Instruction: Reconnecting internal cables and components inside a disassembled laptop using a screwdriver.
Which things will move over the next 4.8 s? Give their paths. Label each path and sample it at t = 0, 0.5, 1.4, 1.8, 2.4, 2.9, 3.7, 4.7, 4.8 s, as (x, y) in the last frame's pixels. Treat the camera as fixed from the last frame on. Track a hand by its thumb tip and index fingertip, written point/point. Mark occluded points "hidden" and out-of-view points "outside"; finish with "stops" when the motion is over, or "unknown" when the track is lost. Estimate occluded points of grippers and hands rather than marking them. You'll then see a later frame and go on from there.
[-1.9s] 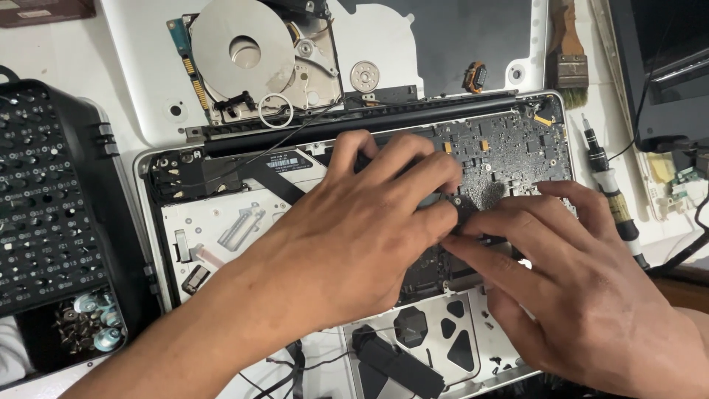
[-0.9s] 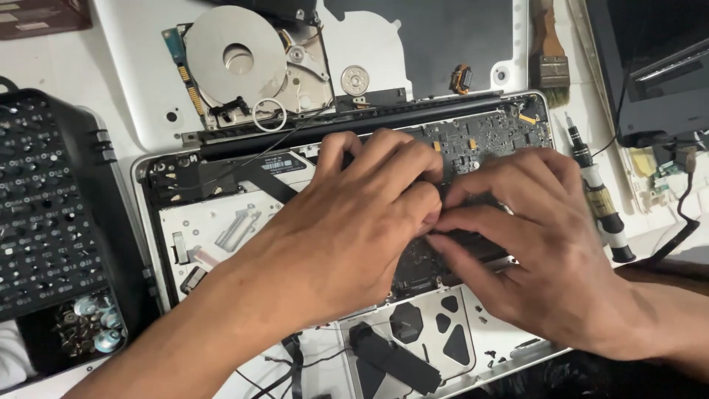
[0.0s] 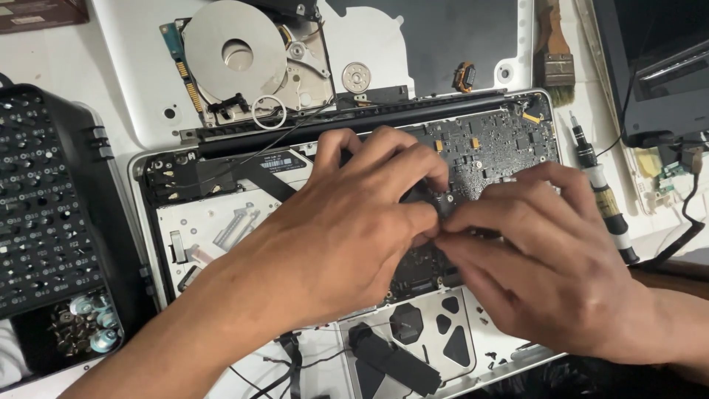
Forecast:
left hand: (410, 237)/(421, 240) (423, 243)/(436, 240) (423, 244)/(423, 241) (419, 249)/(424, 239) (407, 239)/(414, 242) (414, 233)/(420, 226) (425, 246)/(425, 236) (423, 242)/(426, 246) (422, 246)/(427, 245)
right hand: (439, 245)/(443, 243) (433, 254)/(443, 242) (442, 227)/(445, 236) (433, 250)/(443, 251) (427, 253)/(438, 235) (445, 236)/(442, 230) (446, 242)/(444, 223) (443, 261)/(436, 243) (442, 264)/(435, 248)

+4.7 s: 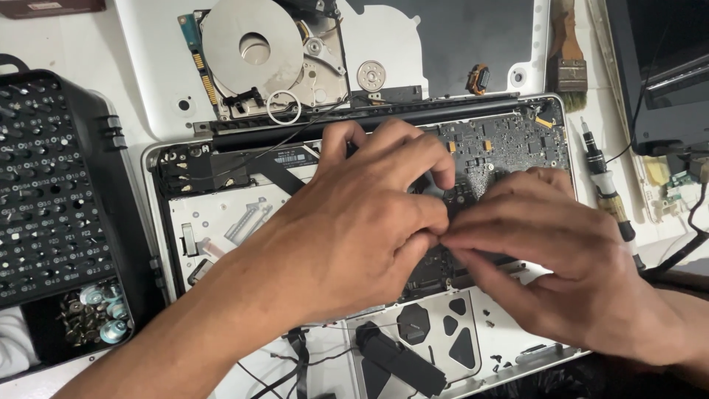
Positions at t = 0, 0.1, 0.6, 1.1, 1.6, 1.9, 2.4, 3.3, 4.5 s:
left hand: (431, 242)/(433, 246) (429, 246)/(434, 245) (429, 249)/(434, 246) (423, 234)/(425, 243) (430, 245)/(435, 240) (430, 244)/(436, 247) (433, 243)/(440, 242) (383, 235)/(412, 244) (404, 266)/(415, 251)
right hand: (451, 262)/(444, 243) (450, 264)/(443, 247) (453, 264)/(445, 250) (445, 250)/(448, 236) (453, 226)/(458, 238) (449, 237)/(456, 238) (452, 238)/(456, 240) (467, 239)/(451, 245) (468, 252)/(467, 259)

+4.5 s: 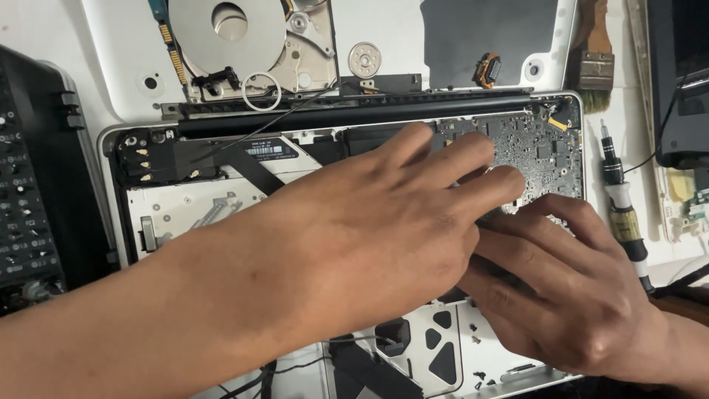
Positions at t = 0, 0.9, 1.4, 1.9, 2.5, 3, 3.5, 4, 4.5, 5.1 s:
left hand: (392, 270)/(406, 254) (415, 260)/(409, 244) (421, 244)/(406, 245) (444, 241)/(410, 249) (425, 249)/(387, 259) (420, 259)/(385, 253) (386, 250)/(370, 268) (393, 255)/(367, 281) (375, 259)/(384, 264) (380, 276)/(384, 273)
right hand: (464, 262)/(462, 268) (445, 276)/(457, 277) (450, 280)/(433, 262) (455, 270)/(429, 261) (450, 267)/(428, 263) (462, 285)/(434, 266) (450, 280)/(423, 266) (450, 287)/(425, 266) (483, 273)/(441, 259) (451, 282)/(428, 258)

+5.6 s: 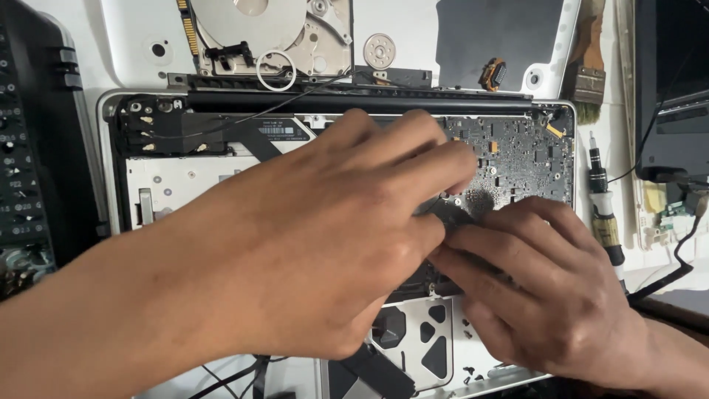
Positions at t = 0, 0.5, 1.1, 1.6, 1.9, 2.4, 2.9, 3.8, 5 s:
small black ribbon cable: hidden (435, 248) (428, 243) (438, 231) hidden hidden hidden (451, 241) hidden
left hand: (382, 270)/(387, 252) (387, 296)/(369, 293) (410, 287)/(403, 266) (427, 234)/(419, 251) (460, 249)/(431, 250) (457, 257)/(429, 260) (467, 228)/(431, 232) (422, 229)/(405, 246) (384, 277)/(364, 267)
right hand: (464, 275)/(434, 251) (451, 237)/(448, 241) (438, 250)/(443, 237) (441, 234)/(441, 220) (450, 216)/(440, 217) (468, 218)/(457, 226) (485, 194)/(471, 204) (459, 247)/(466, 245) (465, 244)/(440, 240)

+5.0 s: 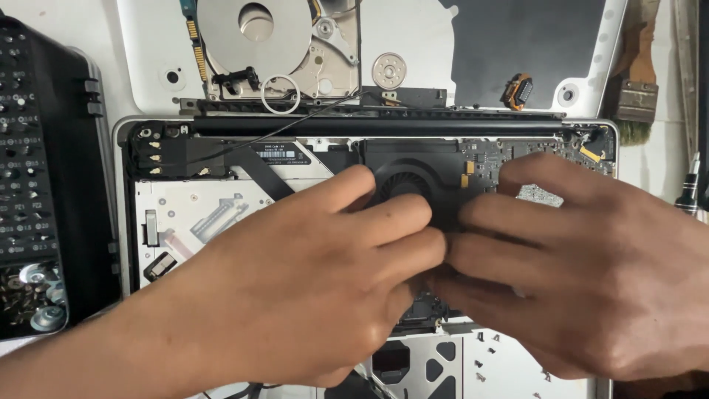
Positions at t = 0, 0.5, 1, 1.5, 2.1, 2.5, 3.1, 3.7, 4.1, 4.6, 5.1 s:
left hand: (376, 308)/(355, 295) (386, 295)/(353, 298) (382, 300)/(356, 295) (380, 294)/(353, 293) (384, 277)/(360, 279) (416, 239)/(395, 269) (427, 250)/(407, 267) (422, 247)/(411, 256) (423, 246)/(415, 251) (411, 243)/(401, 263) (394, 253)/(383, 280)
right hand: (454, 285)/(430, 276) (467, 282)/(439, 276) (470, 271)/(459, 277) (479, 279)/(438, 275) (449, 289)/(438, 268) (487, 267)/(470, 280) (491, 257)/(496, 280) (480, 275)/(463, 286) (477, 272)/(463, 284) (479, 272)/(452, 283) (459, 275)/(477, 288)

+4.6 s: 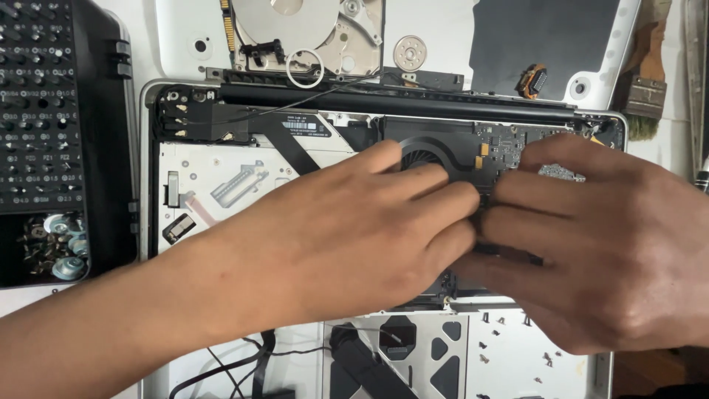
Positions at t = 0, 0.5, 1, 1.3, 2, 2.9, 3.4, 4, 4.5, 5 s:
left hand: (431, 222)/(420, 242) (413, 232)/(401, 258) (401, 229)/(384, 263) (421, 229)/(391, 258) (449, 235)/(422, 247) (452, 233)/(420, 249) (443, 228)/(415, 252) (388, 238)/(439, 242) (390, 237)/(440, 237) (389, 256)/(448, 236)
right hand: (500, 247)/(471, 261) (480, 249)/(495, 266) (497, 252)/(466, 253) (495, 258)/(463, 256) (493, 251)/(483, 262) (490, 254)/(504, 271) (511, 246)/(475, 272) (500, 251)/(459, 271) (509, 242)/(460, 261) (504, 243)/(461, 262)

